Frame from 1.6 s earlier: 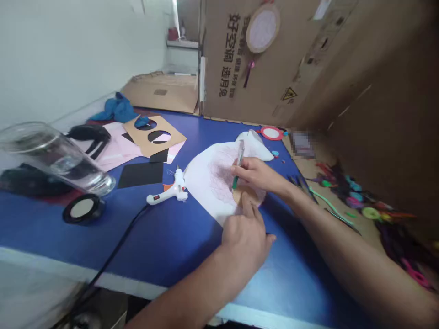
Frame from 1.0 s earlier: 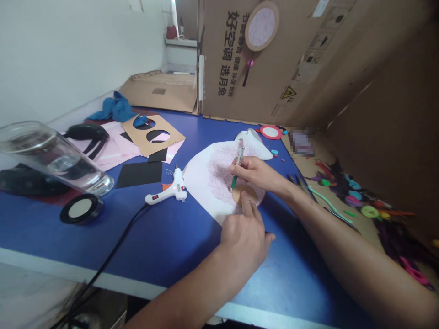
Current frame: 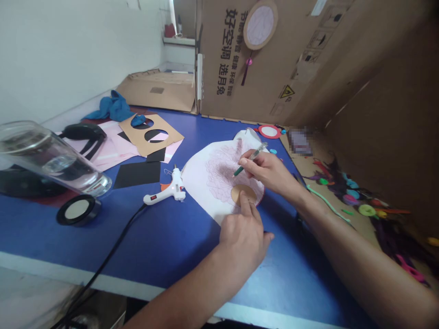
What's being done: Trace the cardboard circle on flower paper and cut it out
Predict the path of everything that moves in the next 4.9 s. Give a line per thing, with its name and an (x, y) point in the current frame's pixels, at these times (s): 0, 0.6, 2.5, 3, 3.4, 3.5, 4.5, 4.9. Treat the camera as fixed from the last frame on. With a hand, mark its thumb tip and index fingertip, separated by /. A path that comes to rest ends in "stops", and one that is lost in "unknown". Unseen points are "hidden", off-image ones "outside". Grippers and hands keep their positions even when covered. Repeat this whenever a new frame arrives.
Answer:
clear pen with green grip: (249, 160) (260, 196) (260, 195) (272, 211) (253, 198) (253, 197) (252, 198) (253, 203)
left hand: (271, 233)/(251, 201) (268, 232)/(251, 197) (232, 189)/(249, 197) (237, 197)/(251, 201) (237, 195)/(239, 199) (236, 194)/(238, 199) (237, 195)/(239, 200) (239, 199)/(244, 203)
right hand: (239, 161)/(247, 174) (266, 203)/(248, 198) (267, 202)/(250, 197) (257, 208)/(250, 209) (242, 196)/(240, 199) (242, 195)/(239, 198) (241, 196)/(239, 199) (241, 201)/(239, 201)

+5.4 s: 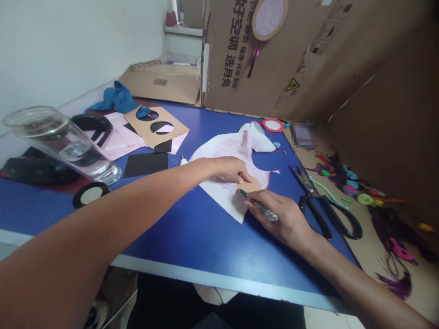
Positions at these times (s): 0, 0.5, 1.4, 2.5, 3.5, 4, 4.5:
clear pen with green grip: (258, 205) (258, 203) (266, 208) (270, 202) (268, 198) (270, 201) (270, 201)
right hand: (248, 204)/(245, 202) (249, 202)/(245, 201) (255, 205)/(253, 203) (257, 200)/(255, 199) stops

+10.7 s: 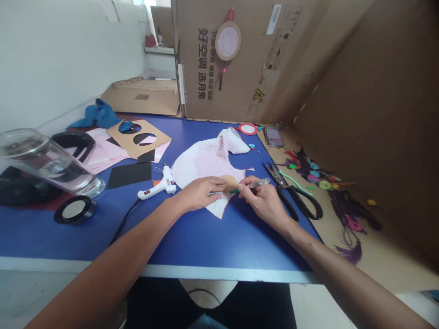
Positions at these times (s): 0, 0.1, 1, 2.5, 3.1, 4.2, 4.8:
clear pen with green grip: (250, 186) (249, 187) (250, 186) (258, 179) (258, 178) (255, 176) (258, 170)
right hand: (237, 184)/(239, 192) (238, 184)/(239, 191) (240, 183)/(242, 191) (249, 173)/(253, 182) (247, 175)/(251, 183) (244, 173)/(249, 181) (250, 165)/(254, 173)

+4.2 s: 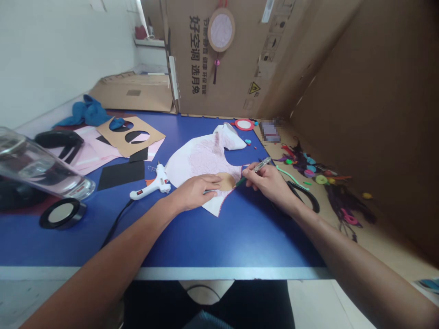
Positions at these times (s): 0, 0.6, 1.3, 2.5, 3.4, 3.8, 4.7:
clear pen with green grip: (252, 173) (254, 167) (248, 171) (254, 183) (236, 160) (236, 160) (239, 161)
right hand: (240, 170)/(245, 178) (246, 161)/(250, 170) (239, 170)/(238, 175) (244, 182)/(243, 184) (226, 158)/(230, 165) (225, 159)/(229, 165) (230, 159)/(234, 166)

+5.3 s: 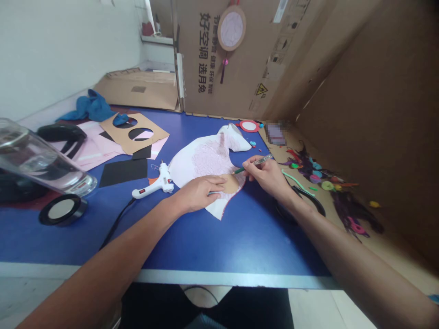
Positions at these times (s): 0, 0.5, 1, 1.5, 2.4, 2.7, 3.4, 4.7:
clear pen with green grip: (250, 165) (254, 170) (256, 174) (255, 175) (260, 189) (258, 195) (266, 187) (253, 167)
right hand: (242, 162)/(245, 170) (246, 167)/(249, 173) (246, 173)/(246, 178) (245, 174)/(245, 178) (249, 188)/(247, 189) (249, 194)/(245, 193) (253, 184)/(254, 190) (244, 167)/(250, 176)

